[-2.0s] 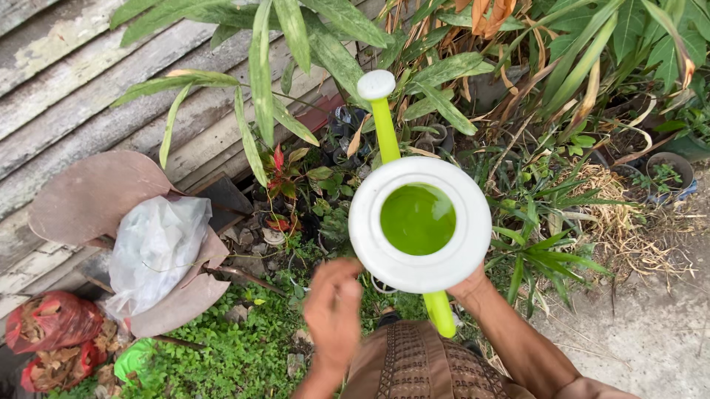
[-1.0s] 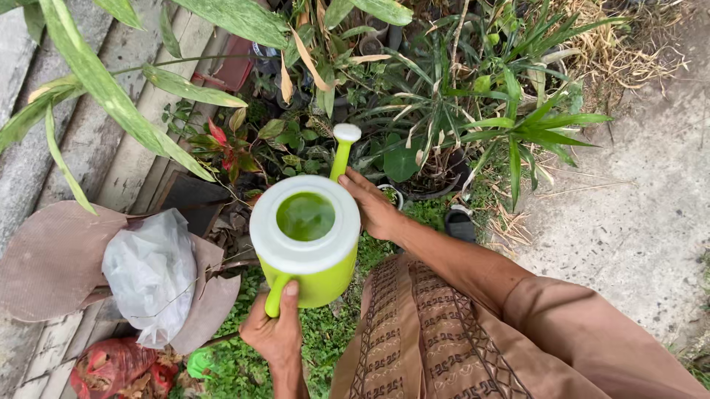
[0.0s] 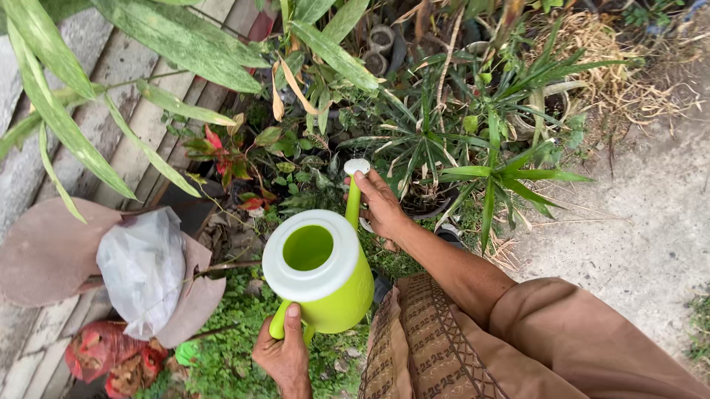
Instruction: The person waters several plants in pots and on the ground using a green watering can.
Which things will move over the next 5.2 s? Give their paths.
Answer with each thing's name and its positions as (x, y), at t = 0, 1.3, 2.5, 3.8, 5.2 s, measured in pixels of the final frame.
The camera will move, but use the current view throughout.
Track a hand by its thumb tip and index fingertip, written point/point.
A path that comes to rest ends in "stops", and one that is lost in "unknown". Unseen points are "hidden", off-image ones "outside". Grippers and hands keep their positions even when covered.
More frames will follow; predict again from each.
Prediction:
green watering can with white top: (318, 270) (289, 271) (276, 254) (306, 241) (295, 242)
left hand: (292, 310)/(295, 311) (261, 303)/(263, 303) (247, 290)/(249, 290) (274, 266)/(277, 266) (263, 270)/(267, 272)
right hand: (358, 174)/(352, 170) (342, 181)/(347, 165) (323, 169)/(335, 151) (347, 148)/(352, 137) (336, 147)/(341, 135)

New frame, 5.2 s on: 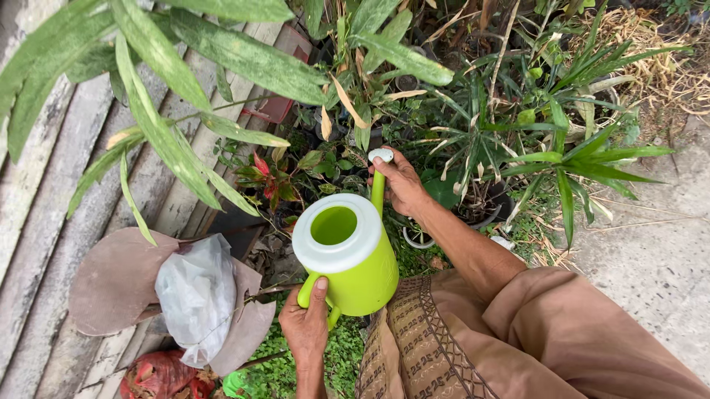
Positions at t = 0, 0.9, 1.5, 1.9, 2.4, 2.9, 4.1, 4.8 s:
green watering can with white top: (346, 254) (344, 253) (341, 260) (351, 250) (356, 244) (343, 253) (359, 244) (341, 256)
left hand: (321, 282)/(323, 284) (317, 288)/(320, 288) (314, 294)/(317, 297) (329, 275)/(331, 280) (333, 272)/(335, 280) (315, 287)/(317, 295) (337, 268)/(338, 276) (312, 287)/(314, 294)

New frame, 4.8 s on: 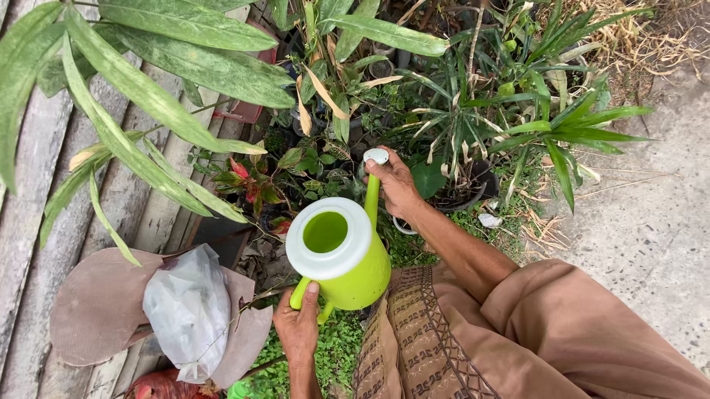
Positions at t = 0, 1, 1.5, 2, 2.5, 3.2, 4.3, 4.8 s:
green watering can with white top: (338, 253) (359, 240) (349, 246) (337, 261) (346, 255) (348, 250) (337, 262) (355, 240)
left hand: (313, 287)/(315, 293) (342, 265)/(343, 271) (325, 281)/(326, 287) (312, 295)/(314, 299) (325, 281)/(327, 291) (325, 286)/(326, 291) (314, 296)/(315, 302) (339, 265)/(340, 274)
right hand: (369, 163)/(376, 149) (385, 147)/(385, 141) (378, 155)/(384, 141) (368, 171)/(376, 155) (371, 159)/(374, 150) (372, 157)/(376, 141) (364, 168)/(371, 154) (376, 145)/(377, 140)

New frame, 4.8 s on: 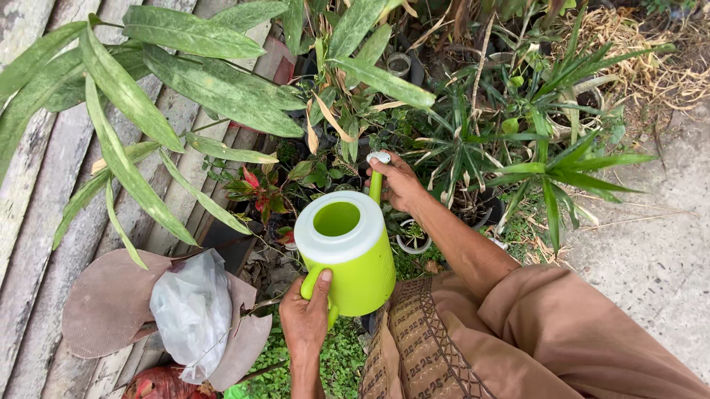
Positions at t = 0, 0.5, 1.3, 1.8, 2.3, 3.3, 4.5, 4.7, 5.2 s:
green watering can with white top: (345, 252) (345, 251) (330, 302) (336, 318) (341, 288) (347, 261) (346, 266) (355, 253) (347, 261)
left hand: (326, 275)/(327, 283) (325, 289)/(327, 297) (301, 344)/(302, 345) (308, 355)/(310, 359) (315, 323)/(316, 327) (319, 298)/(319, 305) (320, 291)/(321, 298) (334, 275)/(333, 279) (319, 299)/(320, 304)
right hand: (372, 160)/(375, 155) (367, 160)/(375, 144) (363, 217)/(370, 197) (371, 230)/(379, 210) (375, 193)/(379, 182) (380, 170)/(388, 155) (382, 170)/(387, 162) (389, 159)/(391, 156) (381, 172)/(388, 158)

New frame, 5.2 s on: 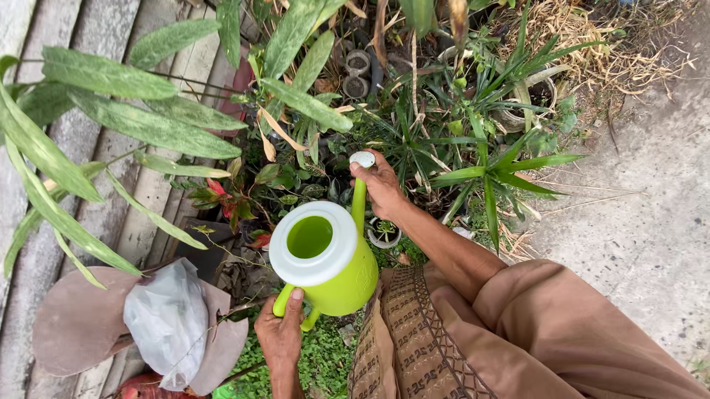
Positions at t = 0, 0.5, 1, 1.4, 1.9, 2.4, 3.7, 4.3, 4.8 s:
green watering can with white top: (324, 257) (320, 279) (317, 282) (325, 261) (323, 248) (317, 270) (329, 238) (321, 254) (319, 294)
left hand: (297, 295)/(298, 300) (294, 316)/(297, 321) (291, 311)/(293, 315) (301, 285)/(301, 290) (298, 281)/(301, 287) (290, 306)/(293, 311) (307, 260)/(306, 267) (295, 292)/(297, 297) (295, 335)/(297, 337)
right hand: (353, 169)/(359, 154) (349, 189)/(358, 171) (351, 187)/(358, 176) (359, 166)/(364, 161) (359, 155)/(366, 143) (347, 177)/(355, 161) (369, 146)/(373, 143) (354, 162)/(362, 149) (348, 206)/(358, 186)

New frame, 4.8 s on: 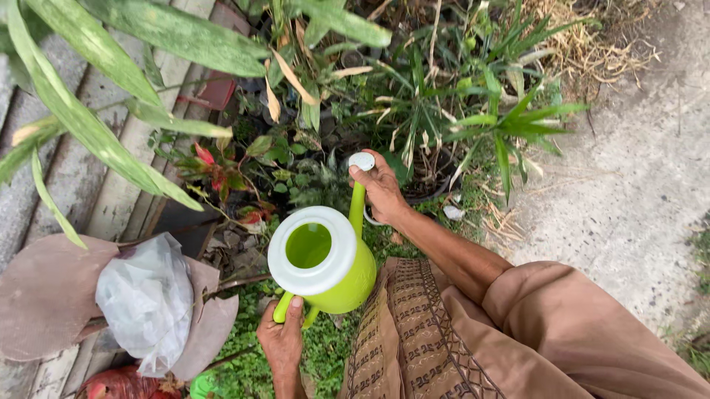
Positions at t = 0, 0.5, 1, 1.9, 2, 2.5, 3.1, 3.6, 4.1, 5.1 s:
green watering can with white top: (322, 259) (323, 286) (331, 263) (336, 234) (332, 241) (330, 262) (340, 253) (356, 224) (355, 230) (354, 238)
left hand: (296, 300)/(298, 303) (298, 325)/(300, 330) (310, 297)/(309, 302) (313, 271)/(313, 275) (310, 279)/(310, 285) (304, 301)/(306, 304) (320, 282)/(320, 285) (344, 247)/(342, 261) (333, 266)/(333, 270) (338, 267)/(337, 274)
right hand: (353, 170)/(361, 152) (357, 198)/(365, 180) (365, 167)/(368, 158) (367, 138)/(370, 128) (364, 145)/(368, 133) (362, 166)/(366, 149) (369, 152)/(373, 142) (380, 126)/(380, 120) (382, 130)/(383, 119) (378, 136)/(380, 131)

